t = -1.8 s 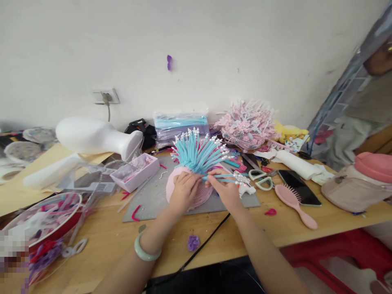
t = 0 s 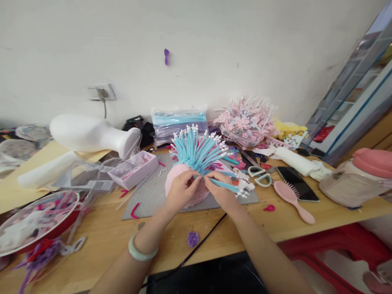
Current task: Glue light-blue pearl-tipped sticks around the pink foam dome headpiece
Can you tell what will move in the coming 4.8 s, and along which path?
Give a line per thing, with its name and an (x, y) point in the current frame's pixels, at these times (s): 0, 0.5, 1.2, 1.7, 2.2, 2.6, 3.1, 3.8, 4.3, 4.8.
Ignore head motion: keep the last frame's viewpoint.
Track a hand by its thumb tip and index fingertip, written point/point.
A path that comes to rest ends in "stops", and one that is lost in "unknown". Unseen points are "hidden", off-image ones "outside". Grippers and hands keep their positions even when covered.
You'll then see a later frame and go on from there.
left hand: (199, 177)/(202, 179) (200, 178)/(201, 181) (201, 182)/(206, 175) (202, 181)/(204, 172) (204, 183)/(207, 174) (205, 184)/(208, 174) (207, 183)/(208, 173) (208, 186)/(210, 192) (187, 171)/(187, 183) (182, 168)/(182, 179)
right hand: (206, 178)/(204, 183) (207, 174)/(207, 177) (209, 165)/(210, 171) (210, 166)/(211, 172) (219, 161)/(221, 168) (220, 160)/(222, 168) (220, 161)/(221, 165) (217, 171)/(217, 173) (243, 188)/(248, 204) (239, 188)/(243, 198)

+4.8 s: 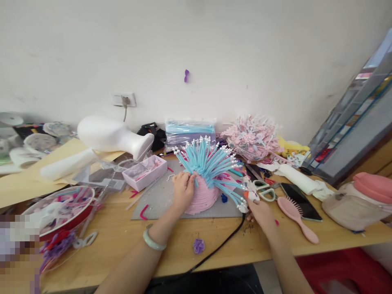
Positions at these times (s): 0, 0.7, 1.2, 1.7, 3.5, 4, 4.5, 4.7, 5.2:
white hot glue gun: (252, 194) (254, 204) (228, 200) (226, 199) hidden (261, 214) (257, 191) (253, 192) (260, 190)
right hand: (243, 199)/(247, 210) (238, 215)/(235, 214) (219, 211)/(219, 211) (218, 212)/(218, 214) unknown

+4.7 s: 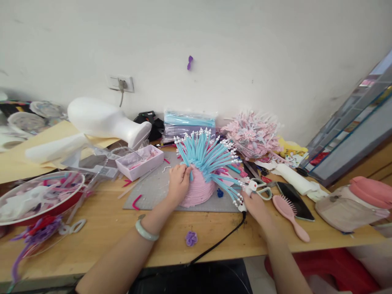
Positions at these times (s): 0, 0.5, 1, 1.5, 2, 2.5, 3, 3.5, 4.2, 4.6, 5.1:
white hot glue gun: (250, 189) (257, 187) (260, 188) (258, 190) (257, 190) (258, 190) (247, 192) (253, 194) stops
left hand: (189, 167)/(188, 177) (188, 168)/(189, 178) (189, 168)/(189, 178) (189, 168)/(188, 177) (188, 168)/(188, 177) (189, 168)/(189, 177) (191, 171)/(191, 180) (210, 191)/(213, 191) (208, 182)/(204, 183) (198, 181)/(204, 180) (199, 181)/(204, 181)
right hand: (241, 190)/(243, 200) (249, 189)/(247, 199) (252, 190)/(253, 203) (254, 191)/(254, 204) (251, 193)/(252, 206) (251, 193)/(250, 206) (251, 193)/(252, 207) (219, 188)/(215, 191) (226, 171)/(226, 177) (222, 167)/(224, 173) (220, 165)/(221, 171)

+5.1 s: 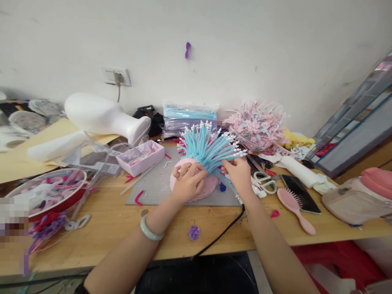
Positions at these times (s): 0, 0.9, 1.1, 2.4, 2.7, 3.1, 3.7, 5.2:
right hand: (223, 160)/(223, 165) (222, 160)/(221, 166) (221, 161)/(221, 165) (220, 165)/(218, 165) (218, 166)/(215, 164) (217, 164)/(216, 165) (217, 164)/(218, 167) (238, 160)/(239, 159)

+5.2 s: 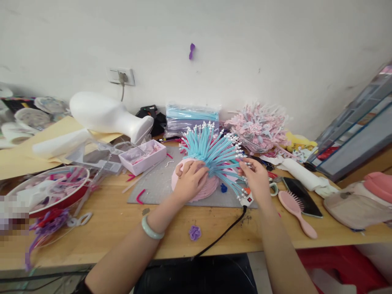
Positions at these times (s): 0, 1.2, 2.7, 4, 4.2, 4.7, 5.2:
left hand: (206, 174)/(209, 172) (207, 176)/(211, 172) (210, 180)/(213, 173) stops
right hand: (240, 161)/(241, 160) (240, 159)/(244, 152) (240, 156)/(242, 156) stops

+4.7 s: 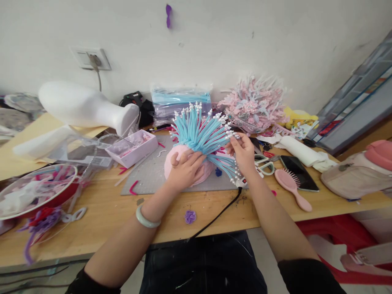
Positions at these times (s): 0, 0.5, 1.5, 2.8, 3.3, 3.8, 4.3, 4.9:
right hand: (231, 136)/(233, 137) (231, 137)/(233, 137) (230, 137)/(233, 137) (251, 128)/(237, 142) (249, 129)/(234, 145) (225, 147)/(227, 146) (224, 144)/(229, 152) (227, 143)/(230, 149)

